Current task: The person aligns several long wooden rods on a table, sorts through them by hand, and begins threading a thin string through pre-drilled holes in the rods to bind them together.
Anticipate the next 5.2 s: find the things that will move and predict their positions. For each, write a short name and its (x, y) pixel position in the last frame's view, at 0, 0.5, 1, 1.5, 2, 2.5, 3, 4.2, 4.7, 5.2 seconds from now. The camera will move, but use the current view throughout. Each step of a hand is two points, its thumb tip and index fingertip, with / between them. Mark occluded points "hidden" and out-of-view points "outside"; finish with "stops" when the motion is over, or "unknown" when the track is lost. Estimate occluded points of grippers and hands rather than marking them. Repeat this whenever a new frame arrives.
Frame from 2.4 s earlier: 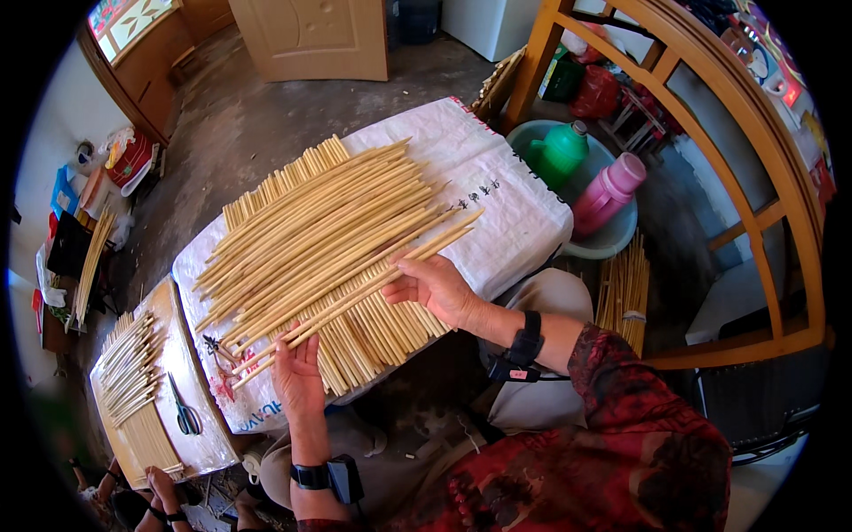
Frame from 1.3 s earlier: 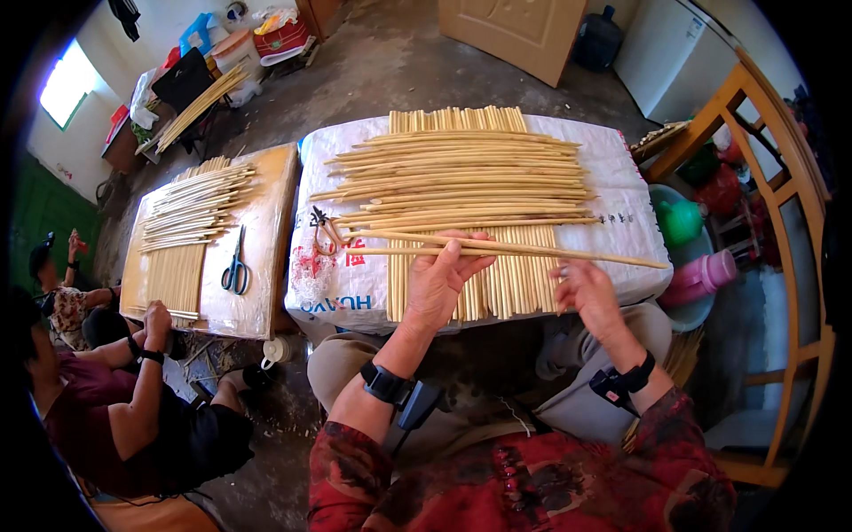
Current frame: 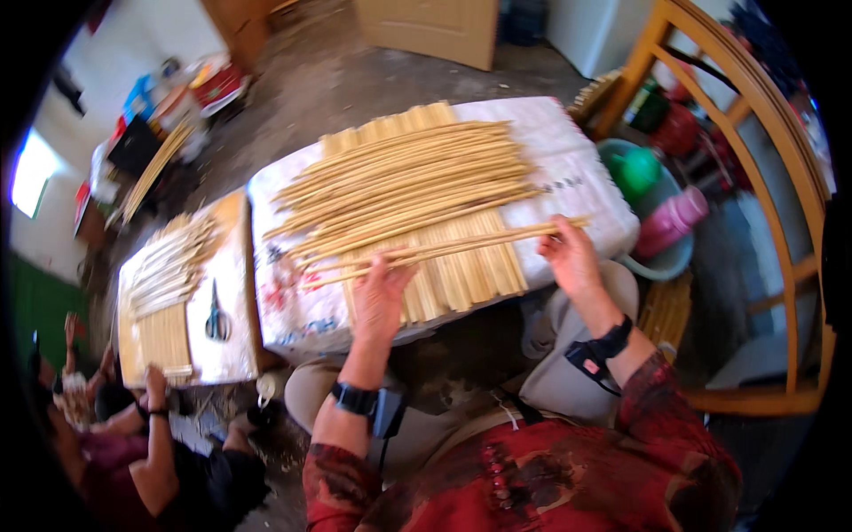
left hand: (376, 259)/(384, 250) (369, 257)/(390, 245) (372, 254)/(390, 242) (380, 252)/(394, 241) (392, 256)/(405, 239) (385, 256)/(400, 238) (364, 261)/(376, 252) (374, 264)/(388, 258) stops
right hand: (562, 219)/(552, 219) (572, 213)/(565, 214) (570, 211)/(563, 213) (507, 262)/(505, 256) (506, 193)/(504, 184) (514, 215)/(505, 214) (522, 223)/(503, 227) (531, 223)/(522, 226) (523, 223)/(516, 230) (527, 220)/(519, 219)

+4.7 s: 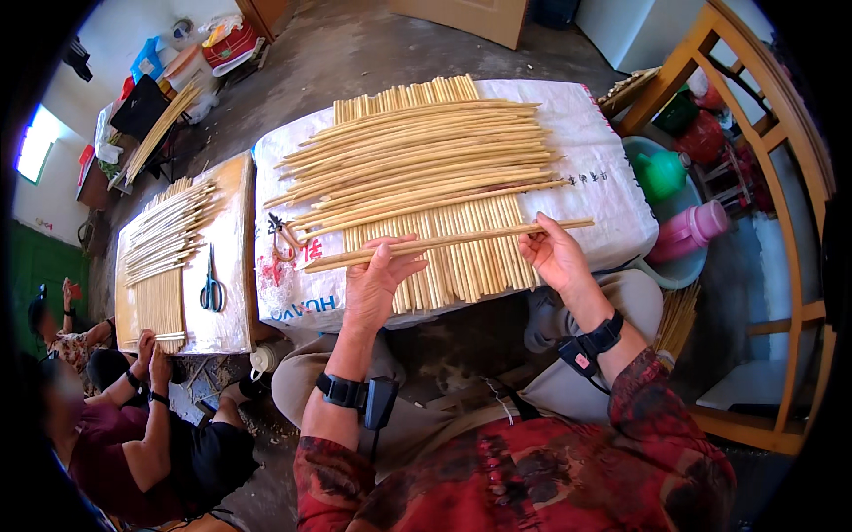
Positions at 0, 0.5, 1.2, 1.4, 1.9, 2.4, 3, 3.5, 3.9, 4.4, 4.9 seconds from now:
small bunch of long wooden rods: (449, 241) (462, 236) (463, 241) (464, 239) (453, 241) (463, 239) (455, 242) (464, 242) (452, 246) (468, 241) (458, 244)
left hand: (381, 246)/(396, 239) (383, 243)/(399, 240) (390, 242)/(402, 238) (394, 243)/(404, 238) (411, 252)/(417, 239) (391, 241)/(401, 237) (384, 241)/(397, 236) (387, 245)/(396, 240) (395, 250)/(402, 243) (403, 244)/(415, 236) (386, 247)/(409, 248)
right hand: (544, 216)/(536, 222) (551, 214)/(542, 211) (534, 225)/(524, 224) (533, 225)/(523, 224) (541, 218)/(530, 226) (540, 215)/(530, 216) (531, 229)/(519, 225) (529, 230)/(513, 228) (531, 231)/(517, 234) (469, 253)/(461, 226) (461, 255)/(448, 234)

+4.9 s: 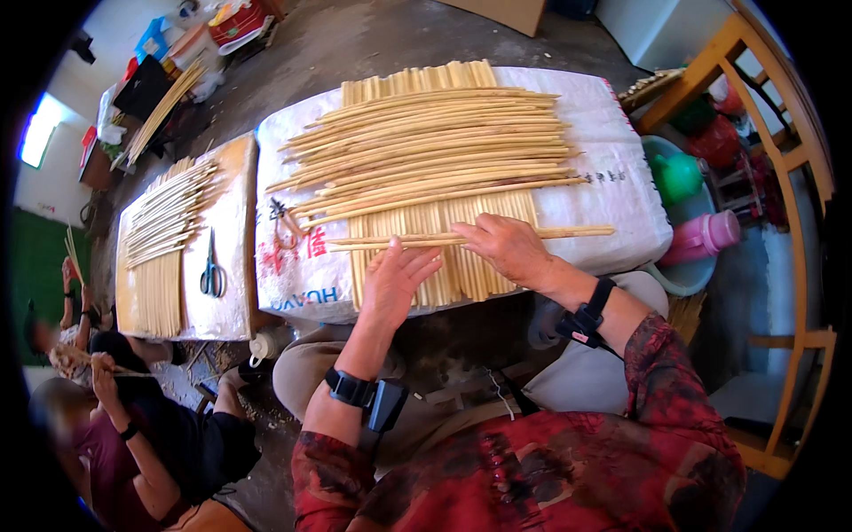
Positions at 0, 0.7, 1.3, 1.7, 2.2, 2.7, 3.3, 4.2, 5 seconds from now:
small bunch of long wooden rods: (470, 238) (459, 264) (451, 259) (457, 258) (454, 251) (451, 265) stops
left hand: (395, 239)/(418, 240) (406, 282)/(418, 293) (433, 314)/(406, 277) (436, 317)/(408, 278) (458, 326)/(447, 287) (457, 328)/(450, 286) (454, 331)/(449, 289) (419, 324)/(399, 290) (413, 325)/(397, 289)
right hand: (472, 250)/(461, 228) (457, 275)/(448, 257) (455, 269)/(443, 252) (453, 271)/(442, 253) (449, 263)/(442, 245) (444, 275)/(432, 259) (448, 276)/(435, 259) (449, 268)/(436, 256) (446, 269)/(434, 255)

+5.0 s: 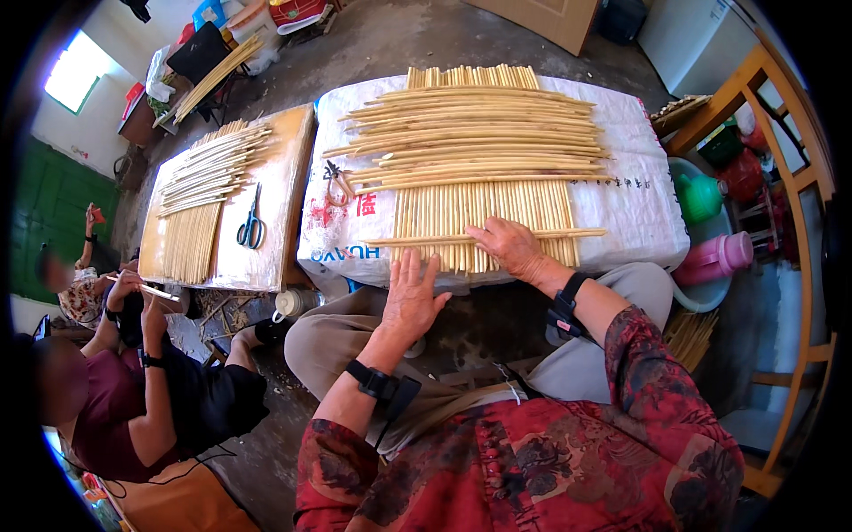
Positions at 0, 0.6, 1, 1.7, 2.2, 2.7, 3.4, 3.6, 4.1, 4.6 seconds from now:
small bunch of long wooden rods: (485, 237) (485, 242) (492, 243) (484, 248) (490, 253) stops
left hand: (443, 295)/(434, 257) (442, 281)/(446, 257) (442, 282)/(446, 257) (456, 247)/(450, 242) (461, 256)/(454, 260) (464, 254)/(456, 256) (474, 310)/(483, 285) (475, 310)/(486, 286) (467, 309)/(481, 288) (465, 281)/(469, 274)
right hand: (482, 245)/(472, 231) (477, 250)/(470, 235) (474, 250)/(471, 240) (476, 254)/(470, 243) (483, 261)/(480, 250) (491, 262)/(484, 246) stops

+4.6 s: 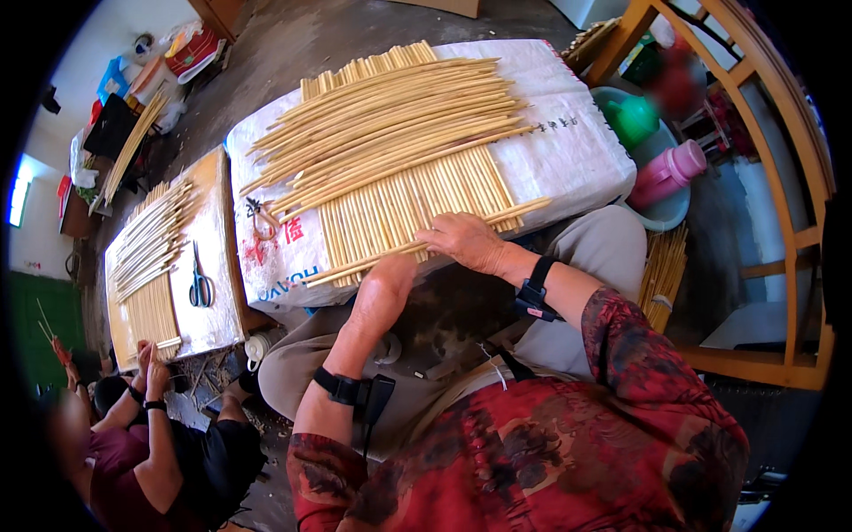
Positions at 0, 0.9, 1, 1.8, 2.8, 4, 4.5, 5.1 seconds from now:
left hand: (411, 275)/(413, 267) (412, 248)/(409, 238) (412, 248)/(409, 237) (423, 283)/(428, 261) (421, 295)/(427, 280) (418, 286)/(424, 270) (411, 248)/(408, 238) (415, 240)/(406, 238)

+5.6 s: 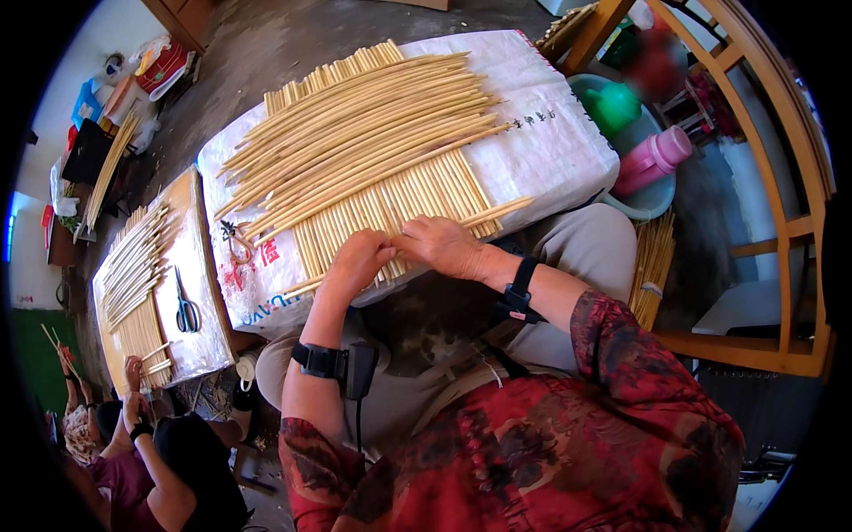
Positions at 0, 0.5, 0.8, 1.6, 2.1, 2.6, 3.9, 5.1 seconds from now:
small bunch of long wooden rods: (409, 246) (407, 237) (396, 242) (404, 235) (374, 224) (391, 227) (435, 206) (433, 203)
needle with thin white string: (493, 371) (493, 371) (493, 371) (493, 371) (493, 371) (478, 351) (473, 139) (585, 149)
left hand: (392, 253)/(386, 249) (396, 241)/(395, 258) (386, 245)/(382, 262) (395, 240)/(393, 258) (368, 226)/(373, 242) (389, 229)/(393, 245) (430, 215)/(437, 235) (431, 211)/(439, 225)
right hand: (410, 253)/(399, 242) (413, 244)/(404, 228) (430, 240)/(410, 214) (494, 253)/(484, 241) (482, 254)/(473, 245) (497, 396)/(483, 392) (488, 124)/(473, 128) (624, 129)/(608, 126)

